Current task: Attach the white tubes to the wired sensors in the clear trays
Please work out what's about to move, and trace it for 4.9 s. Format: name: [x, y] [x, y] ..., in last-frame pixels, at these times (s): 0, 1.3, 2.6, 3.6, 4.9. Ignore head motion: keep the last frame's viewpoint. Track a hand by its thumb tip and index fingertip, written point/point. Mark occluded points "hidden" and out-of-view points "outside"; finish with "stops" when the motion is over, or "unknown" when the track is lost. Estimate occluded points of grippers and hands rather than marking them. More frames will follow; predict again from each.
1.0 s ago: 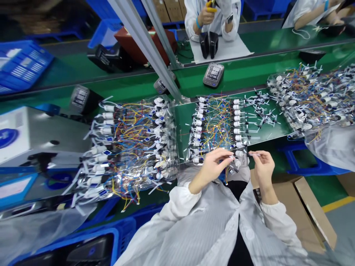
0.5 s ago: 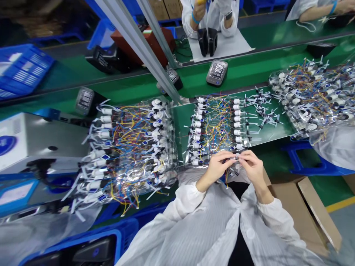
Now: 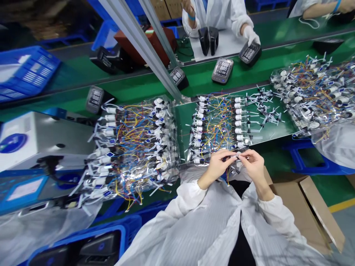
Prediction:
white wired sensor with tube: [237, 156] [236, 158] [242, 160] [240, 160] [242, 142]
left hand: [236, 158]/[236, 155] [235, 162]/[237, 158] [238, 158]/[239, 156] [234, 166]/[233, 164] [236, 157]/[243, 147]
right hand: [239, 157]/[241, 156] [237, 159]/[239, 161] [243, 169]/[242, 168] [243, 167]/[242, 164] [253, 138]/[253, 138]

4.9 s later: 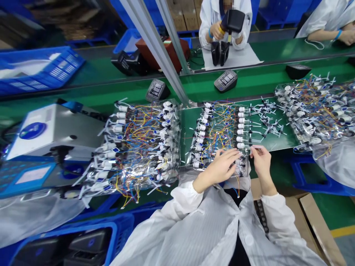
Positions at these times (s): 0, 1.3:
white wired sensor with tube: [242, 151] [276, 155]
left hand: [236, 165]/[243, 156] [226, 148]/[229, 146]
right hand: [253, 147]/[254, 147] [297, 163]/[302, 164]

